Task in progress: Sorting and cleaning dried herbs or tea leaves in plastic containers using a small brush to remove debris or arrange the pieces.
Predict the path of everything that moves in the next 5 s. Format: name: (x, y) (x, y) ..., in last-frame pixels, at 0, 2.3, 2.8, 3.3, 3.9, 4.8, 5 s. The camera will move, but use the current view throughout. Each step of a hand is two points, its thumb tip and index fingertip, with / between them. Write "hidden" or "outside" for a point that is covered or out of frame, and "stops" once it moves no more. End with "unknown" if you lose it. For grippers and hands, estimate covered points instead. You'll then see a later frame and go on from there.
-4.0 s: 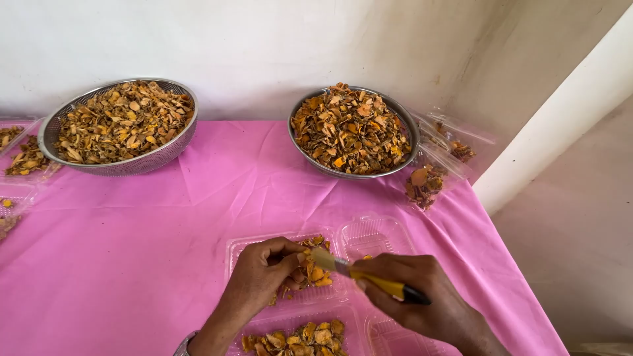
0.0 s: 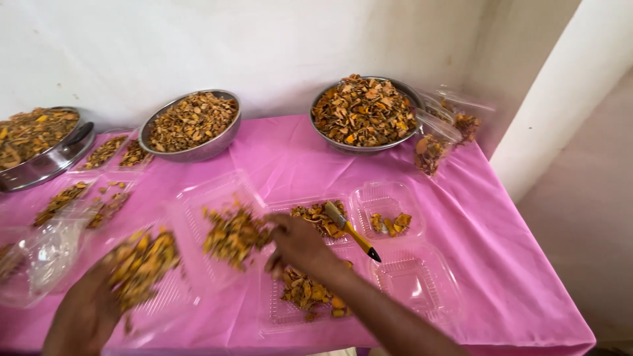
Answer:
clear clamshell container of dried herbs: (188, 252) (272, 164) (272, 164) (272, 164) hidden hidden hidden
clear clamshell container of dried herbs: hidden hidden hidden (181, 321) (263, 175) (276, 159) (275, 161)

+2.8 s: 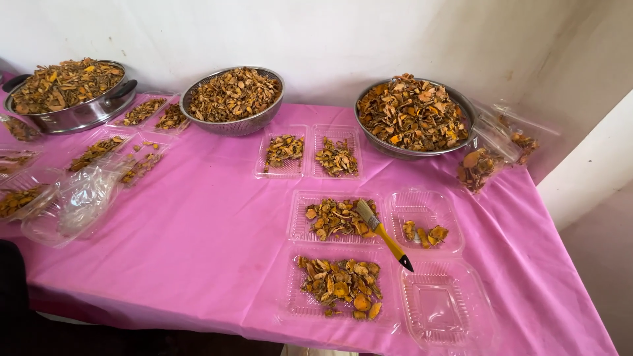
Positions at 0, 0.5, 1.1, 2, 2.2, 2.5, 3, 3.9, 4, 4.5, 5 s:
small brush with yellow and black handle: (384, 234) (384, 234) (384, 234) (384, 234) (384, 234) (384, 234) (384, 234) (384, 234) (384, 234) (383, 234) (387, 204)
clear clamshell container of dried herbs: hidden (208, 297) (305, 165) (314, 152) stops

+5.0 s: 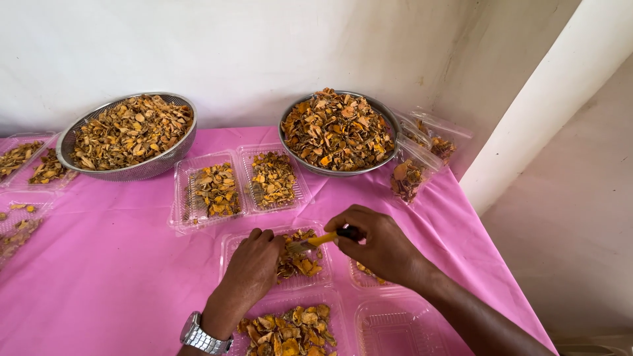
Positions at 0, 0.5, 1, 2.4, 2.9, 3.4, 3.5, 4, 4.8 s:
small brush with yellow and black handle: (322, 239) (317, 230) (382, 224) (358, 239) (341, 255) (346, 248) (341, 251) (346, 246) (385, 208)
left hand: (266, 262)/(280, 254) (269, 271)/(278, 255) (266, 266)/(276, 248) (273, 256)/(275, 253) (289, 248)/(298, 248) (285, 250)/(290, 250) (285, 250)/(291, 248) (287, 254)/(291, 247) (300, 266)/(311, 259)
right hand: (335, 241)/(327, 231) (319, 240)/(309, 227) (388, 221)/(371, 218) (366, 242)/(353, 235) (349, 265)/(335, 250) (350, 255)/(338, 242) (347, 260)/(334, 245) (348, 254)/(338, 241) (392, 212)/(384, 198)

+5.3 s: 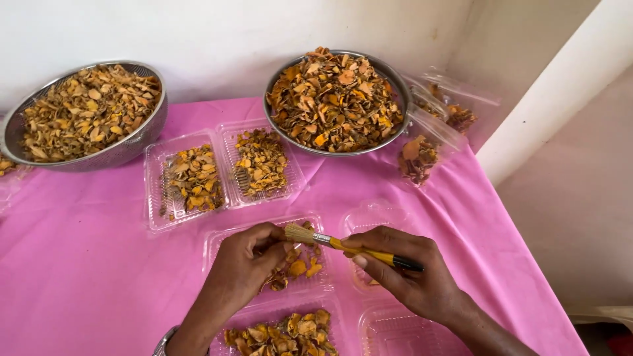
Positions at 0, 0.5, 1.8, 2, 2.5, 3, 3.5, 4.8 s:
small brush with yellow and black handle: (351, 247) (348, 258) (407, 199) (423, 189) (399, 207) (349, 248) (352, 250) (408, 212)
left hand: (289, 250)/(295, 243) (280, 238)/(287, 229) (289, 235)/(294, 226) (356, 248)/(361, 245) (289, 275)/(295, 270) (281, 247)/(289, 222) (277, 249)/(286, 221) (306, 270)/(299, 275)
right hand: (357, 262)/(345, 240) (350, 271)/(337, 252) (421, 213)/(406, 196) (436, 201)/(420, 181) (406, 218)/(394, 196) (357, 265)/(344, 243) (357, 267)/(344, 249) (411, 224)/(401, 201)

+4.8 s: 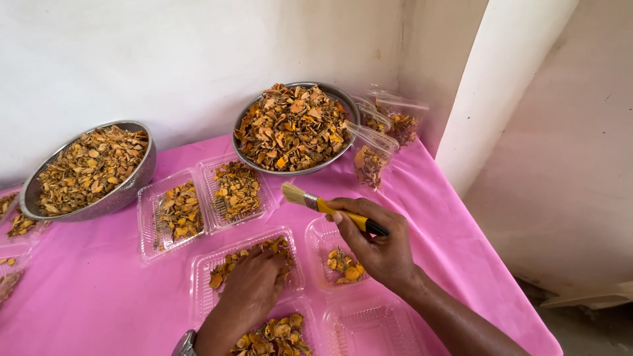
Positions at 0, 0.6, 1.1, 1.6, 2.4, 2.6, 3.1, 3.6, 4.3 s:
small brush with yellow and black handle: (333, 210) (300, 248) (315, 234) (349, 198) (305, 247) (307, 252) (354, 195) (344, 201) (305, 249)
dried herb piece: hidden (257, 253) (269, 246) hidden hidden hidden hidden hidden hidden
left hand: (284, 279)/(279, 284) (254, 256)/(258, 258) (266, 254)/(269, 248) (272, 252)/(277, 257) (254, 239)/(260, 238) (253, 239)/(258, 237) (294, 241)/(299, 240) (257, 298)/(272, 287) (253, 248)/(259, 236)
right hand: (335, 219)/(328, 202) (306, 252)/(296, 241) (323, 227)/(316, 224) (351, 199)/(343, 190) (306, 253)/(296, 241) (310, 250)/(301, 244) (363, 191)/(350, 192) (353, 197)/(342, 196) (306, 253)/(296, 243)

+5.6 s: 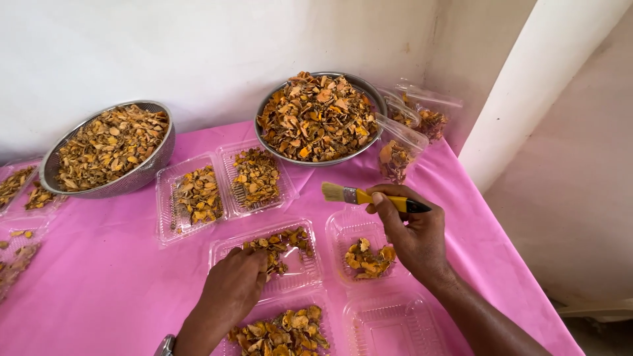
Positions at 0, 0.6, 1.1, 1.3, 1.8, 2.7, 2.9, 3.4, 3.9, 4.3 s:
small brush with yellow and black handle: (374, 199) (342, 229) (319, 254) (328, 245) (370, 203) (349, 223) (332, 244) (338, 236) (382, 199) (369, 207)
dried herb piece: hidden hidden hidden hidden hidden (280, 264) (278, 243) (289, 239) hidden hidden
left hand: (262, 278)/(261, 280) (261, 268)/(280, 255) (272, 260)/(288, 251) (277, 252)/(285, 245) (297, 242)/(303, 235) (275, 261)/(281, 260) (277, 250)/(277, 244) (286, 239)/(285, 241) (287, 246)/(287, 244) (276, 260)/(278, 251)
right hand: (376, 198)/(369, 190) (344, 229)/(336, 222) (325, 257)/(314, 248) (329, 253)/(318, 242) (372, 207)/(363, 201) (352, 224)/(341, 220) (337, 238)/(327, 238) (345, 237)/(335, 230) (385, 200)/(376, 190) (370, 210)/(361, 199)

